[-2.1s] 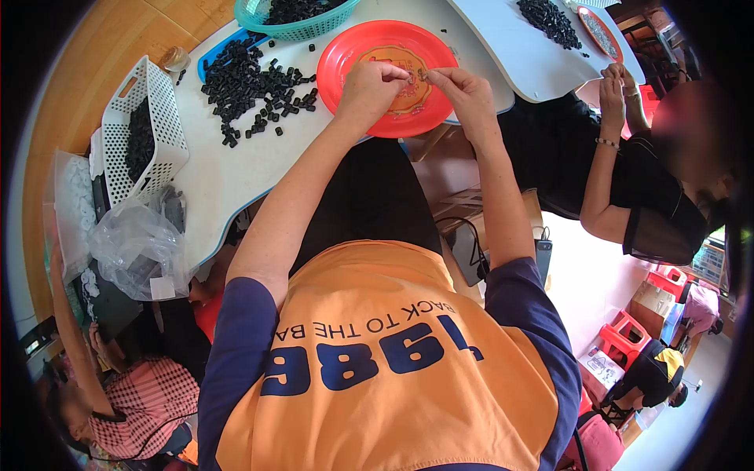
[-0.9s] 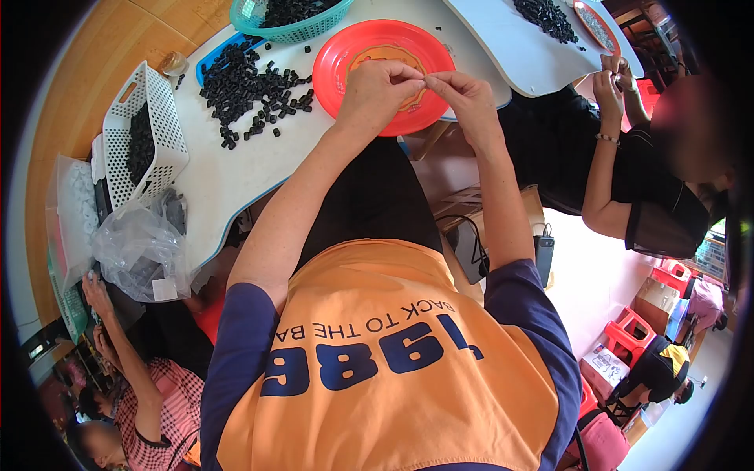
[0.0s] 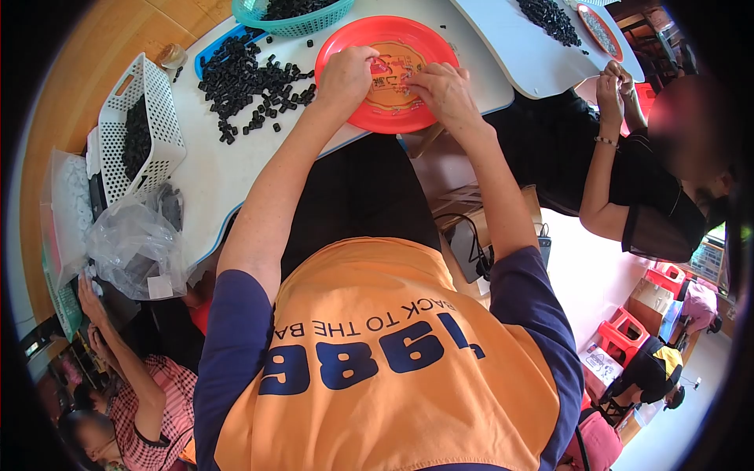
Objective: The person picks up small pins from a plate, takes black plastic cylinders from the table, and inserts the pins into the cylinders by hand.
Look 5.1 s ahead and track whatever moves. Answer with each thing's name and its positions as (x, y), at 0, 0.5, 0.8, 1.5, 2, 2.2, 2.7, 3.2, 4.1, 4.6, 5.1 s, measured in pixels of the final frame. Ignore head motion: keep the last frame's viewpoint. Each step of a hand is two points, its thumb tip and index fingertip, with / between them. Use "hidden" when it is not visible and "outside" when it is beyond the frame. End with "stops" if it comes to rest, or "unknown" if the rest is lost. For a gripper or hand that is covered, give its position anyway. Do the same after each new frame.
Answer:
left hand: (365, 74)/(369, 67) (399, 99)/(399, 93) (401, 86)/(403, 80) (361, 79)/(360, 77) (369, 80)/(371, 73) (386, 84)/(387, 76) (403, 79)/(403, 73) (402, 77)/(407, 74) (399, 68)/(403, 64) (397, 73)/(403, 66) (402, 85)/(406, 82)
right hand: (415, 97)/(412, 93) (413, 101)/(413, 96) (411, 90)/(412, 85) (409, 97)/(413, 90) (409, 91)/(414, 88) (416, 86)/(419, 80) (413, 82)/(412, 78) (414, 90)/(418, 85) (410, 74)/(407, 70) (411, 75)/(406, 76) (411, 90)/(404, 96)

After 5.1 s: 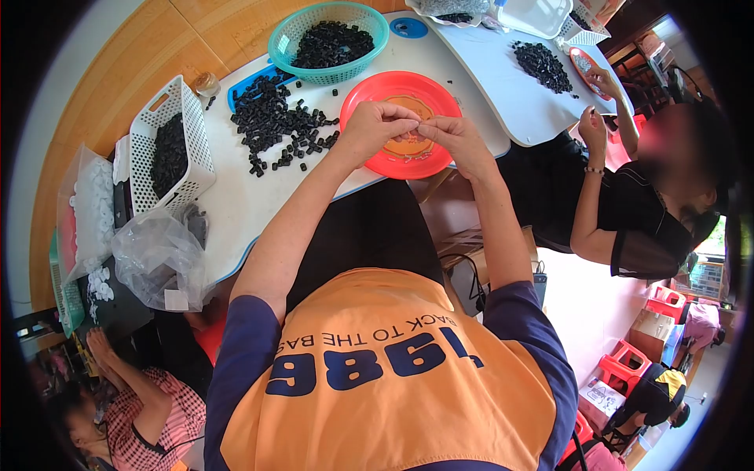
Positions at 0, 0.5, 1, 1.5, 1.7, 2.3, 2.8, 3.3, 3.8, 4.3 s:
left hand: (410, 135)/(413, 132) (396, 121)/(399, 121) (385, 126)/(389, 121) (409, 131)/(408, 125) (409, 125)/(411, 121) (397, 117)/(400, 119) (402, 118)/(403, 118) (407, 124)/(406, 124) (374, 115)/(379, 109) (236, 252)/(239, 249)
right hand: (417, 139)/(411, 144) (428, 126)/(430, 123) (424, 136)/(425, 132) (418, 133)/(420, 130) (418, 127)/(415, 127) (418, 131)/(422, 128) (417, 130)/(417, 124) (418, 132)/(422, 128) (429, 129)/(430, 123) (432, 195)/(432, 186)

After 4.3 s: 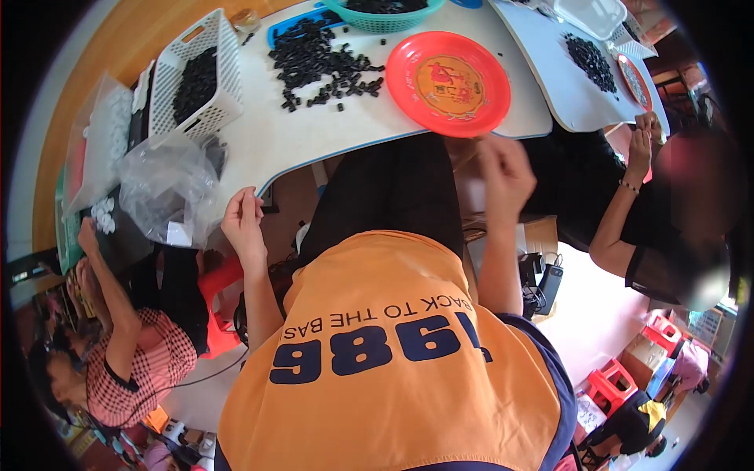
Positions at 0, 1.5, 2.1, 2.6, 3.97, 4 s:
black plastic cylinder: (341, 107) (313, 119) (357, 142) (344, 162) (292, 141) (293, 143)
small metal pin: hidden hidden hidden (432, 108) (314, 148) (313, 149)
left hand: (251, 190)/(255, 187) (300, 181)/(303, 175) (350, 162)/(355, 154) (338, 182)/(344, 175) (305, 161)/(312, 152) (305, 162)/(312, 154)
right hand: (479, 159)/(481, 149) (327, 139)/(328, 132) (366, 166)/(364, 151) (431, 124)/(434, 118) (318, 160)/(313, 149) (318, 160)/(313, 150)

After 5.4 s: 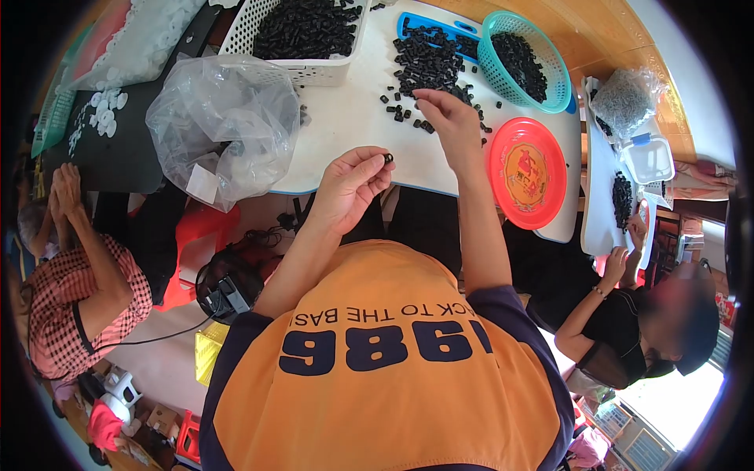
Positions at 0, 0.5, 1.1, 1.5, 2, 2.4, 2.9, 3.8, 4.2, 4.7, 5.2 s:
black plastic cylinder: (389, 158) (395, 156) (404, 162) (403, 171) (403, 178) (409, 181) (412, 194) stops
left hand: (370, 171)/(378, 164) (375, 170)/(382, 163) (384, 173)/(392, 162) (388, 181)/(391, 161) (388, 188)/(392, 172) (390, 196)/(402, 180) (391, 208)/(398, 203) (395, 209)/(408, 201) (399, 213)/(405, 207) (394, 205)/(398, 203) (389, 198)/(398, 200)
right hand: (416, 120)/(413, 117) (400, 168)/(394, 158) (399, 188)/(403, 174) (395, 197)/(391, 167) (395, 200)/(389, 182) (398, 205)/(397, 181) (399, 218)/(397, 194) (396, 221)/(396, 198) (400, 223)/(399, 198) (397, 225)/(394, 202) (393, 217)/(394, 196)

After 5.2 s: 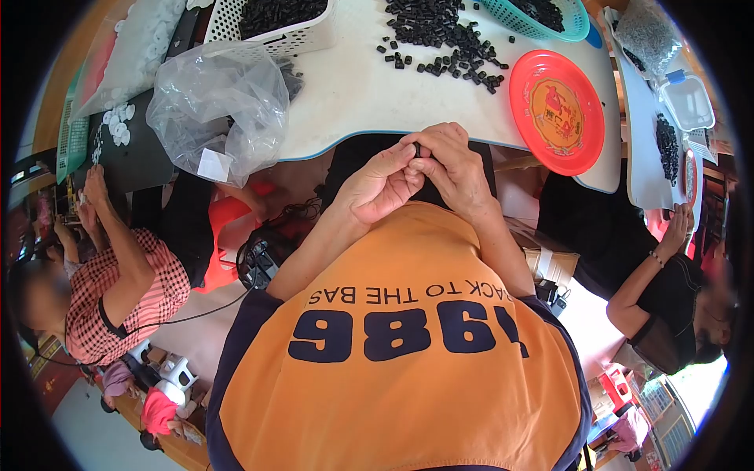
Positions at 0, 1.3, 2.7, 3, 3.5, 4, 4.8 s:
black plastic cylinder: (417, 148) (424, 135) (421, 136) (422, 136) (422, 137) (422, 138) (423, 154)
left hand: (398, 155)/(409, 156) (404, 144)/(408, 141) (402, 148)/(407, 140) (403, 148)/(408, 140) (405, 149)/(410, 143) (403, 150)/(408, 144) (409, 164)/(414, 156)
right hand: (404, 176)/(402, 152) (429, 153)/(426, 137) (424, 158)/(429, 150) (424, 159)/(430, 151) (423, 162)/(428, 154) (422, 162)/(427, 154) (415, 182)/(413, 157)

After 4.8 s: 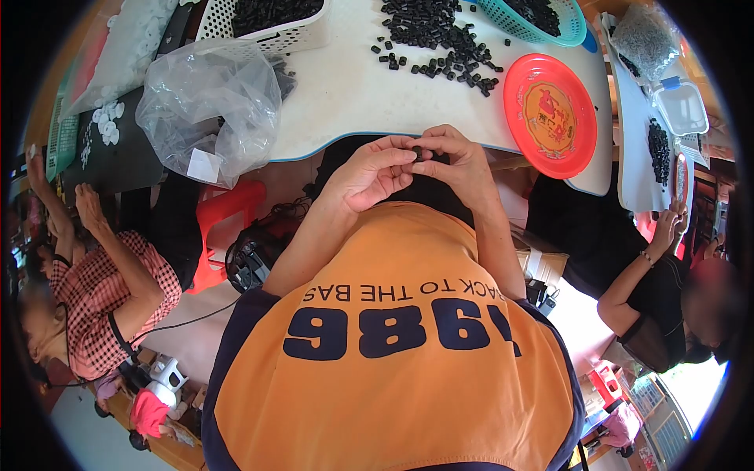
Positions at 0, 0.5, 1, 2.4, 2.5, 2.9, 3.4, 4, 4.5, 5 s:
left hand: (404, 163)/(409, 156) (405, 169)/(415, 160) (403, 169)/(410, 162) (398, 160)/(399, 153) (399, 159)/(404, 152) (396, 158)/(404, 158) (391, 152)/(400, 152) (398, 154)/(408, 158) (401, 167)/(414, 165) (398, 166)/(407, 163)

